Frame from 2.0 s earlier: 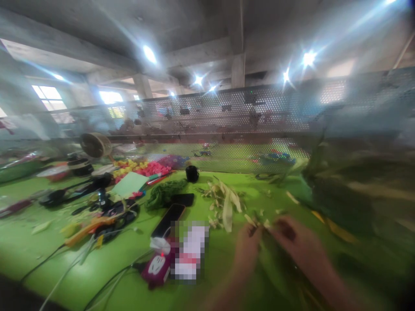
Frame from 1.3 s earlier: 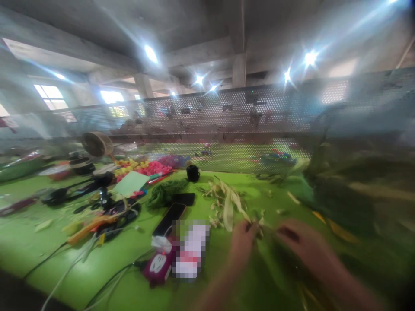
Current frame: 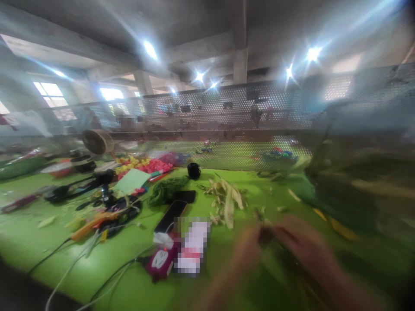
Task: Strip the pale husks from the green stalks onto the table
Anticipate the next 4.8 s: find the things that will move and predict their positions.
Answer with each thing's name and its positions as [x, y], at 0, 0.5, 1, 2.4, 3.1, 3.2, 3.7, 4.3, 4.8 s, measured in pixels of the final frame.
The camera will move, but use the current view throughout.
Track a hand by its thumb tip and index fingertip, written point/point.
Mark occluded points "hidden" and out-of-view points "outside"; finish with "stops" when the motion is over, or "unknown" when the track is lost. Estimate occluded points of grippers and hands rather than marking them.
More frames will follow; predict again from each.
left hand: [269, 235]/[272, 239] [263, 221]/[263, 227] [269, 236]/[269, 236] [263, 224]/[259, 224] [266, 226]/[262, 225] [264, 224]/[260, 224] [271, 238]/[270, 235] [264, 230]/[262, 228] [267, 226]/[262, 226]
right hand: [277, 230]/[271, 231] [273, 231]/[267, 233] [276, 233]/[268, 232] [270, 235]/[263, 236] [274, 228]/[268, 231] [272, 232]/[265, 234] [277, 228]/[273, 230] [272, 235]/[265, 236] [272, 229]/[269, 235]

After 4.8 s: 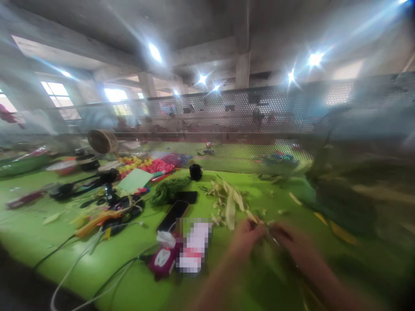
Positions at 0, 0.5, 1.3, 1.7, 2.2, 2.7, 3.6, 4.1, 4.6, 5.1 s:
right hand: [273, 231]/[270, 237] [272, 237]/[266, 242] [273, 232]/[271, 239] [272, 230]/[268, 230] [274, 229]/[270, 231] [280, 225]/[276, 221] [275, 228]/[274, 229] [275, 228]/[275, 225] [273, 230]/[268, 229] [270, 228]/[271, 230]

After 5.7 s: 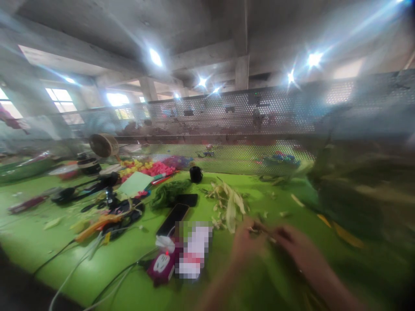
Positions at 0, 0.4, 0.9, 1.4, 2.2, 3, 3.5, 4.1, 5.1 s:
left hand: [265, 235]/[265, 232] [269, 237]/[266, 232] [268, 235]/[266, 233] [272, 237]/[271, 235] [268, 235]/[266, 233] [270, 237]/[270, 235] [261, 230]/[262, 229] [257, 227]/[257, 227] [248, 220]/[248, 221]
right hand: [272, 234]/[272, 239] [271, 231]/[273, 237] [273, 230]/[274, 235] [272, 232]/[274, 235] [272, 232]/[274, 235] [272, 231]/[273, 233] [270, 235]/[270, 233] [277, 230]/[277, 236] [279, 226]/[282, 231]

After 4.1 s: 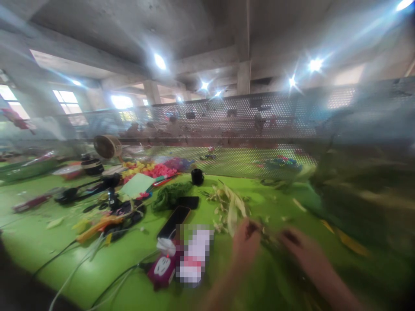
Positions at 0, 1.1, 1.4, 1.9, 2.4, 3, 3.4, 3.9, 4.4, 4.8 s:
left hand: [259, 232]/[259, 231] [250, 224]/[250, 225] [252, 224]/[250, 226] [254, 227]/[253, 228] [260, 230]/[259, 231] [267, 236]/[268, 233] [271, 242]/[273, 241] [268, 240]/[269, 241] [270, 240]/[268, 239] [264, 232]/[261, 236]
right hand: [279, 235]/[279, 241] [281, 231]/[285, 236] [281, 234]/[281, 244] [280, 234]/[286, 247] [274, 233]/[278, 242] [274, 234]/[273, 237] [276, 236]/[275, 238] [273, 236]/[272, 235] [271, 235]/[267, 233] [278, 232]/[275, 237]

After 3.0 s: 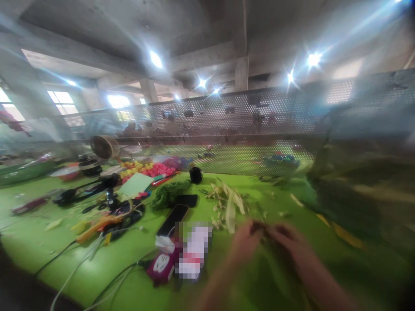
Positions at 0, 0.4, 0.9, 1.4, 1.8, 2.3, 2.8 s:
left hand: [264, 231]/[265, 229] [268, 237]/[269, 236] [265, 235]/[266, 236] [267, 235]/[265, 234] [261, 228]/[258, 232] [267, 244]/[270, 240] [264, 232]/[262, 233]

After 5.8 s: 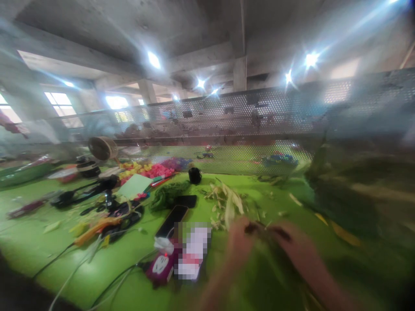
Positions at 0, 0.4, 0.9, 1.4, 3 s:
left hand: [256, 230]/[259, 230] [253, 221]/[249, 224] [255, 222]/[250, 227] [258, 223]/[253, 227] unknown
right hand: [275, 231]/[269, 231] [275, 230]/[278, 235] [274, 228]/[277, 235] [266, 238]/[262, 227] [279, 226]/[277, 226]

